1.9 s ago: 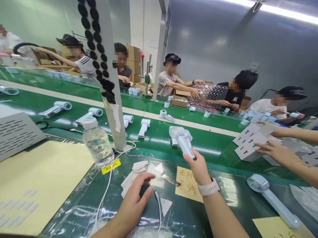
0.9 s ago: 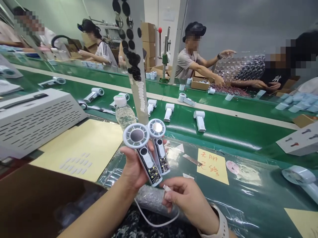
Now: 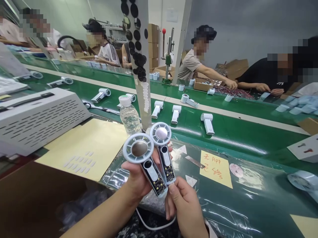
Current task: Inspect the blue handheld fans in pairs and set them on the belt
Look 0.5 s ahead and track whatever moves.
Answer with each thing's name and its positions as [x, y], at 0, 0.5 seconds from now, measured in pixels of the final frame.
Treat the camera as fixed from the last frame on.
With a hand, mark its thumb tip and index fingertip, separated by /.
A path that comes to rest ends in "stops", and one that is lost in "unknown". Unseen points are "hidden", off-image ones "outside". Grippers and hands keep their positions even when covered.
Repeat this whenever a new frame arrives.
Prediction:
light blue handheld fan: [145, 163] [129, 167]
light blue handheld fan: [164, 152] [150, 156]
white charging cable: [157, 228] [169, 214]
left hand: [123, 165]/[157, 165] [104, 165]/[144, 166]
right hand: [169, 179]/[166, 196] [181, 158]/[177, 150]

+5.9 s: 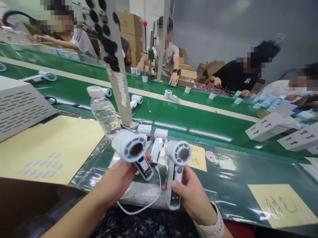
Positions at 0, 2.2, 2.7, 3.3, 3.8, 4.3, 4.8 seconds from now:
light blue handheld fan: [135, 153] [132, 172] [124, 173] [122, 179] [123, 173] [126, 175] [130, 174]
light blue handheld fan: [176, 172] [164, 176] [159, 179] [162, 182] [165, 175] stops
left hand: [137, 154]/[147, 156] [131, 184]/[143, 177] [131, 186]/[138, 175] [130, 184]/[136, 179] [130, 176]/[138, 166] [133, 177]/[140, 175] [137, 184]/[140, 176]
right hand: [168, 183]/[166, 168] [161, 187]/[155, 172] [156, 194]/[151, 173] [159, 185]/[152, 178] [162, 177]/[156, 174] [166, 178]/[157, 175] [163, 183]/[158, 174]

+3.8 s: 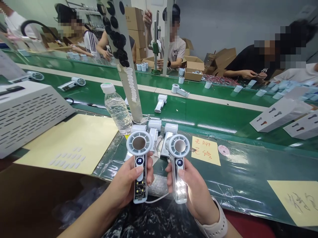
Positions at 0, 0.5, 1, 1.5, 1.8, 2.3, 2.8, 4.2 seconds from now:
light blue handheld fan: [140, 164] [143, 166] [145, 164] [152, 165] [153, 170] [151, 169] [146, 165] [154, 169]
light blue handheld fan: [179, 167] [181, 167] [180, 165] [180, 170] [179, 173] [178, 174] [216, 181] [188, 167]
left hand: [146, 166]/[153, 158] [149, 168]/[155, 166] [154, 174]/[154, 167] [157, 167]/[156, 159] [151, 163]/[155, 157] [149, 162]/[158, 161] [147, 161]/[157, 164] [151, 161]/[164, 159]
right hand: [177, 168]/[170, 165] [181, 169]/[171, 166] [178, 173]/[172, 166] [187, 159]/[171, 165] [186, 164]/[172, 161] [185, 167]/[173, 161] [188, 173]/[188, 162] [194, 166]/[183, 160]

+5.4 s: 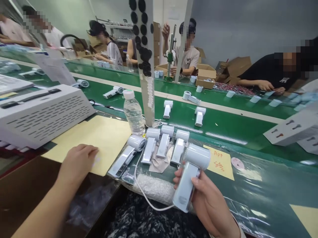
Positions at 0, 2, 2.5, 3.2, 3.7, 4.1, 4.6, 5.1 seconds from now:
light blue handheld fan: [190, 176] [163, 205] [196, 201] [182, 188] [155, 161] [142, 167] [113, 177] hidden
bubble wrap bag: hidden [67, 204] [152, 150] [129, 150] [120, 146] [120, 146] [114, 188] hidden
left hand: [97, 149]/[97, 155] [3, 190]/[18, 187] [137, 132]/[135, 129] [151, 159]/[154, 158] [136, 151]/[140, 147] [146, 170]/[156, 162] [98, 180]/[100, 160] [83, 164]/[82, 156]
right hand: [192, 176]/[184, 168] [161, 220]/[155, 206] [192, 204]/[185, 193] [177, 188]/[177, 175] [159, 174]/[158, 157] [154, 179]/[150, 168] [117, 236]/[116, 217] [136, 224]/[122, 207]

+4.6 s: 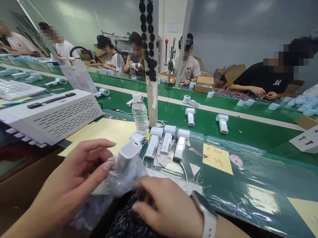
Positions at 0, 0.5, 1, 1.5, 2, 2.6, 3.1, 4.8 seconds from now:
light blue handheld fan: [138, 139] [138, 139] [137, 150] [160, 161] [155, 160] [162, 162] [160, 164] [303, 165]
white charging cable: [185, 177] [185, 177] [185, 177] [183, 188] [181, 194] [183, 192] [183, 193] hidden
left hand: [115, 163]/[116, 148] [97, 156]/[95, 150] [150, 170]/[141, 159] [158, 176]/[165, 160] [149, 155]/[166, 161] [158, 172]/[166, 154] [155, 170]/[164, 157] unknown
right hand: [132, 206]/[129, 195] [146, 201]/[134, 186] [170, 185]/[164, 178] [187, 169]/[184, 168] [186, 169]/[184, 170] [184, 170]/[182, 169] [184, 169]/[182, 169] [303, 155]/[308, 153]

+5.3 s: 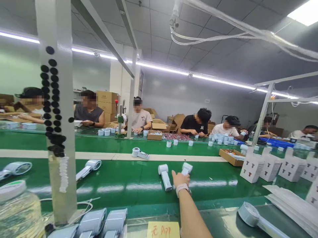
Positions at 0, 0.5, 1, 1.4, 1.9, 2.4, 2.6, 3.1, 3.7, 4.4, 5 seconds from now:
light blue handheld fan: [186, 171] [139, 198] hidden hidden hidden hidden hidden hidden hidden hidden hidden
light blue handheld fan: [165, 177] [135, 225] outside outside outside outside outside outside outside outside outside
right hand: [173, 177]/[177, 174] [136, 223]/[137, 214] outside unknown

